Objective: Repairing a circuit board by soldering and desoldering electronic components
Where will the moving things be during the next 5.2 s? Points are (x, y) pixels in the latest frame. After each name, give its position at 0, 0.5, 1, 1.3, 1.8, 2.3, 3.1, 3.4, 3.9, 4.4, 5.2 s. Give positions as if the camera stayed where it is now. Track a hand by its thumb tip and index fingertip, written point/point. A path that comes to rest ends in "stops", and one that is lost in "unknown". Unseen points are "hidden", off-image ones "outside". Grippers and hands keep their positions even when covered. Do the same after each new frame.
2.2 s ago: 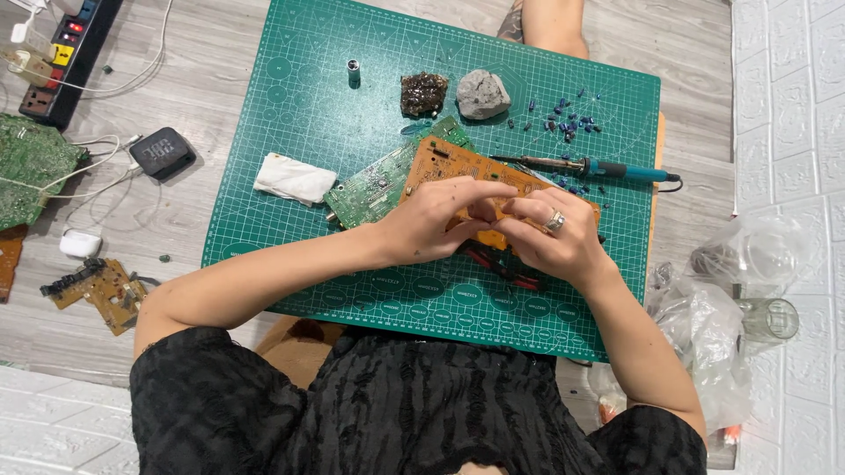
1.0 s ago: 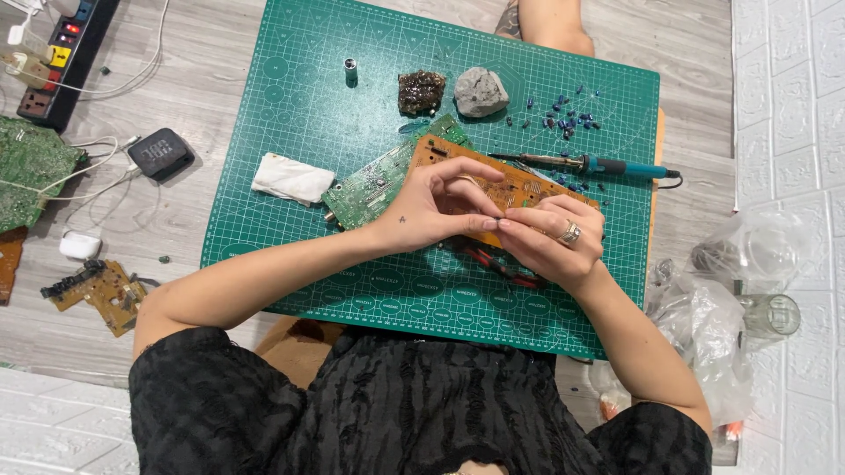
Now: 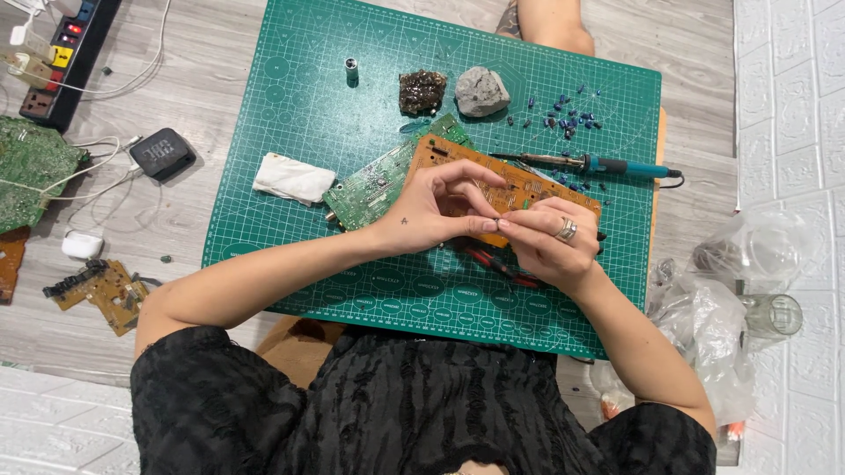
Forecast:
left hand: (497, 230)/(503, 182) (497, 231)/(506, 183) (492, 221)/(495, 219) (492, 222)/(492, 222) (492, 221)/(492, 223) (494, 215)/(484, 214) (491, 234)/(491, 226) (497, 217)/(488, 213) (499, 209)/(490, 207) (495, 206)/(484, 205) (488, 204)/(485, 203)
right hand: (506, 217)/(500, 226) (498, 219)/(502, 220) (499, 219)/(505, 221) (496, 216)/(503, 221) (500, 215)/(504, 222) (499, 226)/(500, 228) (490, 238)/(494, 226) (499, 224)/(505, 214) (498, 216)/(501, 218) (497, 208)/(499, 210) (501, 202)/(503, 207)

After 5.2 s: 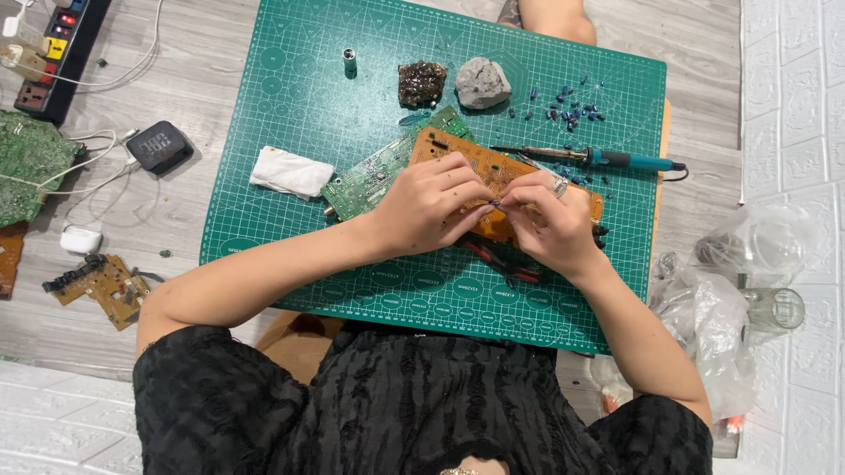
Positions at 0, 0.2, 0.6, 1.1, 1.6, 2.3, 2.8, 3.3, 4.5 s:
small dark blue capacitor: (495, 203) (493, 203) (528, 221) (608, 302) (598, 303) (507, 260) (491, 264) (498, 246) (487, 242)
left hand: (491, 199)/(488, 198) (488, 196)/(487, 197) (521, 213)/(522, 213) (597, 295)/(601, 294) (586, 299)/(591, 297) (491, 262)/(503, 255) (486, 254)/(488, 256) (485, 249)/(493, 246) (483, 244)/(488, 218)
right hand: (504, 196)/(506, 202) (500, 198)/(503, 203) (541, 226)/(536, 219) (618, 305)/(624, 303) (610, 308)/(615, 304) (509, 260)/(518, 252) (495, 262)/(500, 255) (501, 245)/(511, 235) (494, 240)/(493, 245)

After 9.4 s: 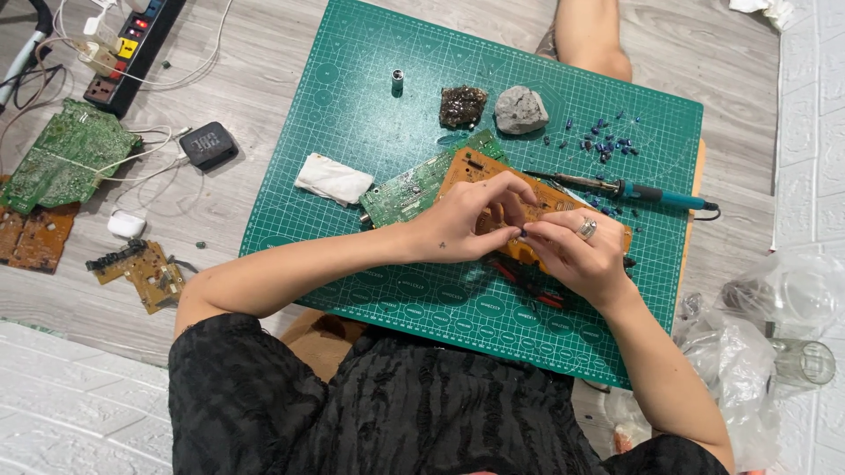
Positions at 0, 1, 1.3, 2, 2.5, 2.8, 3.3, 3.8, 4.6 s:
right hand: (525, 226)/(528, 226) (517, 233)/(518, 231) (536, 219)/(538, 221) (531, 225)/(535, 225) (532, 234)/(536, 230) (532, 233)/(536, 230) (534, 237)/(536, 237) (532, 245)/(534, 241) (530, 236)/(533, 226)

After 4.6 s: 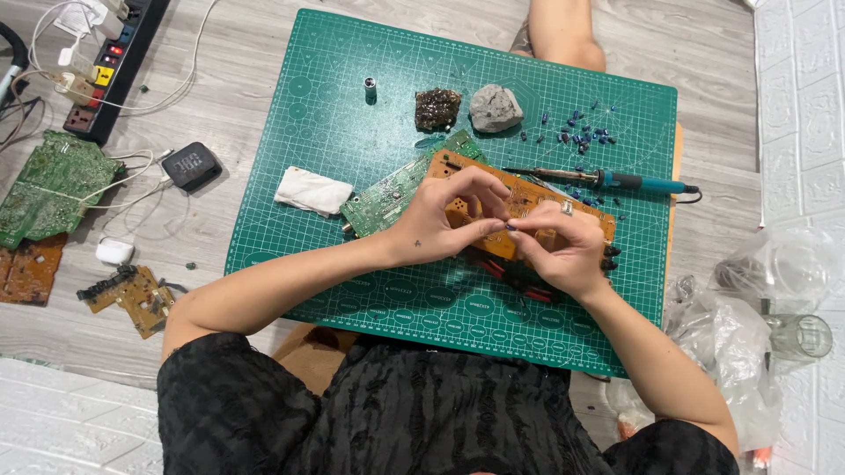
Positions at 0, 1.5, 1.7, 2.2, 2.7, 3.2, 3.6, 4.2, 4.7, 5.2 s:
left hand: (504, 224)/(508, 195) (497, 219)/(509, 202) (498, 222)/(510, 205) (492, 218)/(507, 207) (489, 219)/(508, 209) (485, 220)/(506, 208) (482, 219)/(506, 208) (490, 216)/(509, 211) stops

